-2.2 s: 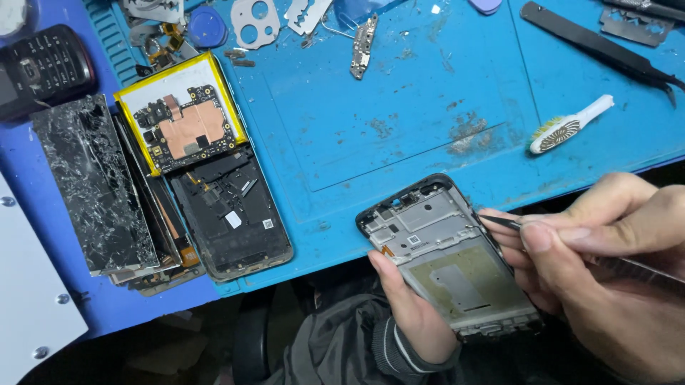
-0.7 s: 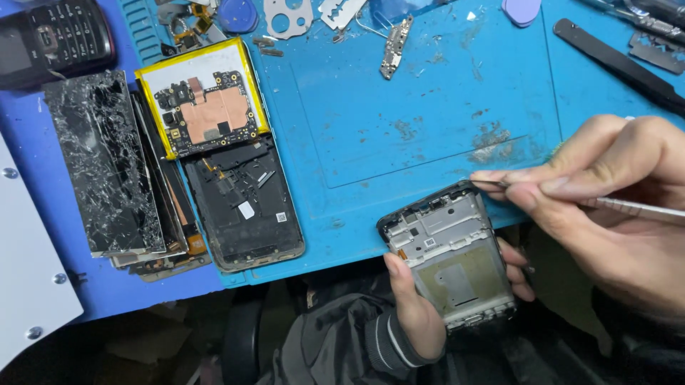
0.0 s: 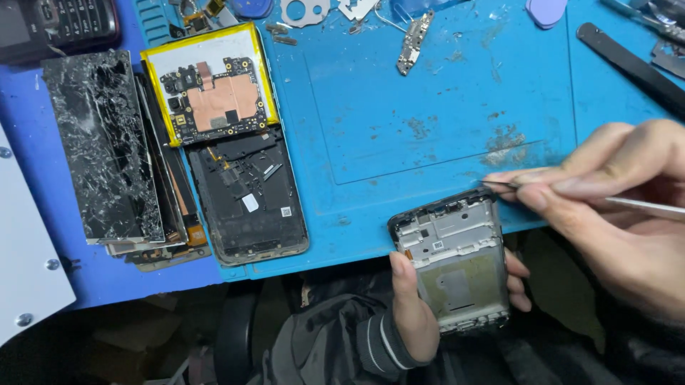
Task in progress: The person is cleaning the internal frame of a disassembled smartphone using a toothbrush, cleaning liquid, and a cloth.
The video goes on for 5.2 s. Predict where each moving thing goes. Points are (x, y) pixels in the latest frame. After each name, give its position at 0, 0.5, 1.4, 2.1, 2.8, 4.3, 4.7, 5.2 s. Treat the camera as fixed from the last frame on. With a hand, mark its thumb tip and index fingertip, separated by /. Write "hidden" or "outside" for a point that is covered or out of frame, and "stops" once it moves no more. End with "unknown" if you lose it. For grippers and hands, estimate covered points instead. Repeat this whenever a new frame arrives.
metal scalpel: (601, 200) (616, 196) (605, 170) (598, 168) (591, 168) (581, 174) (584, 162) (572, 163)
left hand: (382, 253)/(505, 253) (387, 256)/(492, 251) (390, 248)/(483, 236) (387, 244)/(481, 238) (387, 246)/(483, 239) (397, 245)/(488, 242) (401, 245)/(492, 240) (407, 241)/(493, 243)
right hand: (546, 198)/(582, 177) (589, 197)/(595, 175) (577, 171)/(588, 152) (565, 171)/(591, 135) (561, 170)/(575, 140) (536, 175)/(547, 154) (553, 178)/(564, 168) (534, 180)/(555, 156)

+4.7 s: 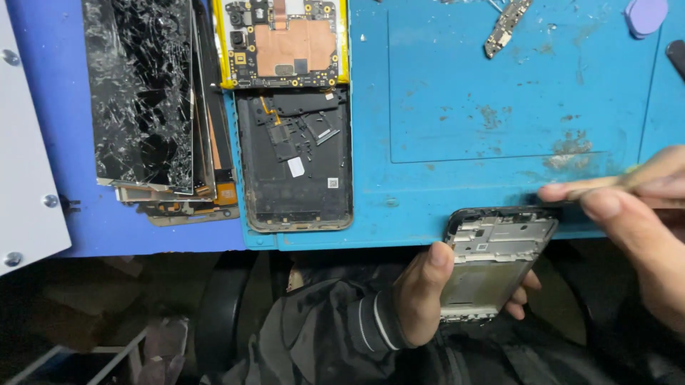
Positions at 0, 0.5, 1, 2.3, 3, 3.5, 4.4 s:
metal scalpel: (637, 187) (625, 187) (599, 206) (629, 194) (603, 207) (600, 213) (608, 208)
left hand: (432, 244)/(518, 252) (438, 242)/(520, 255) (438, 241)/(520, 247) (441, 246)/(521, 254) (440, 245)/(519, 250) (438, 243)/(516, 243) (447, 242)/(506, 239)
right hand: (599, 198)/(614, 190) (582, 197)/(611, 176) (545, 201)/(540, 191) (602, 201)/(590, 205) (561, 211)/(586, 177) (560, 215)/(600, 183) (567, 203)/(561, 203)

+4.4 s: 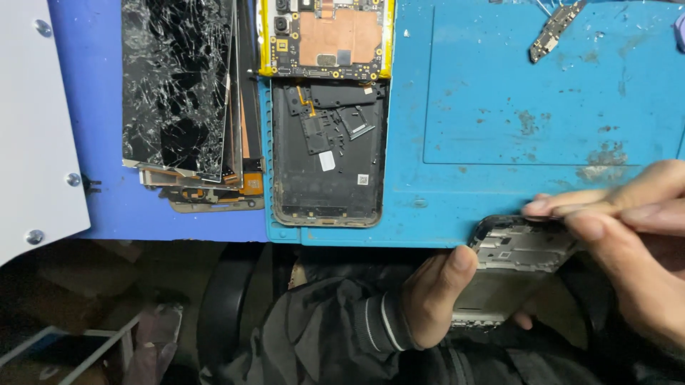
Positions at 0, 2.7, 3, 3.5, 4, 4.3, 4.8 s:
smartphone internal frame: (511, 271) (505, 228) (523, 241) (514, 272) (509, 262) (506, 265) (498, 270)
metal scalpel: (637, 221) outside stops
short white toothbrush: hidden (664, 170) outside (529, 213) (548, 204) (529, 209) (496, 209)
left hand: (462, 246)/(520, 247) (453, 195)/(554, 194) (475, 202)/(565, 213) (470, 227)/(547, 257) (464, 229)/(536, 256) (458, 230)/(534, 258) (451, 229)/(535, 259)
right hand: (585, 215)/(579, 215) outside/(667, 185) outside (599, 252)/(549, 218) (609, 234)/(562, 216) (604, 245)/(545, 218) (569, 243)/(518, 211)

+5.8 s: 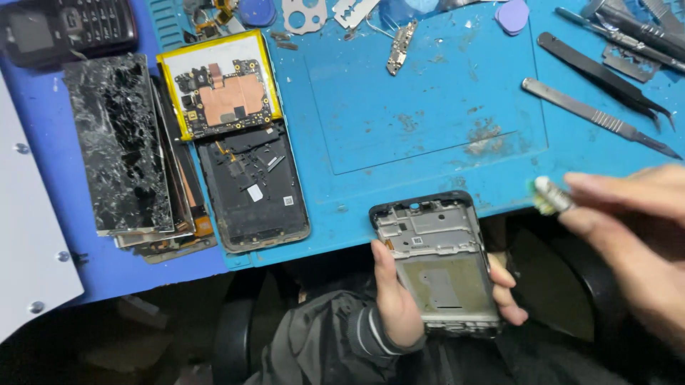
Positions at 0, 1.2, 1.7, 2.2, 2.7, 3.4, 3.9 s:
smartphone internal frame: (436, 265) (438, 255) (435, 258) (434, 253) (446, 243) (441, 242) (447, 248)
short white toothbrush: (562, 200) (435, 167) (524, 177) (488, 90) (518, 184) (425, 179) (571, 131)
left hand: (367, 242)/(500, 270) (368, 253)/(401, 208) (355, 251)/(500, 258) (359, 245)/(497, 252) (411, 213)/(473, 224) (404, 210)/(472, 231) (413, 220)/(473, 233)
right hand: (574, 218)/(580, 181) (463, 193)/(455, 173) (551, 204)/(541, 199) (520, 123)/(527, 113) (550, 194)/(529, 187) (489, 193)/(432, 170) (608, 146)/(578, 93)

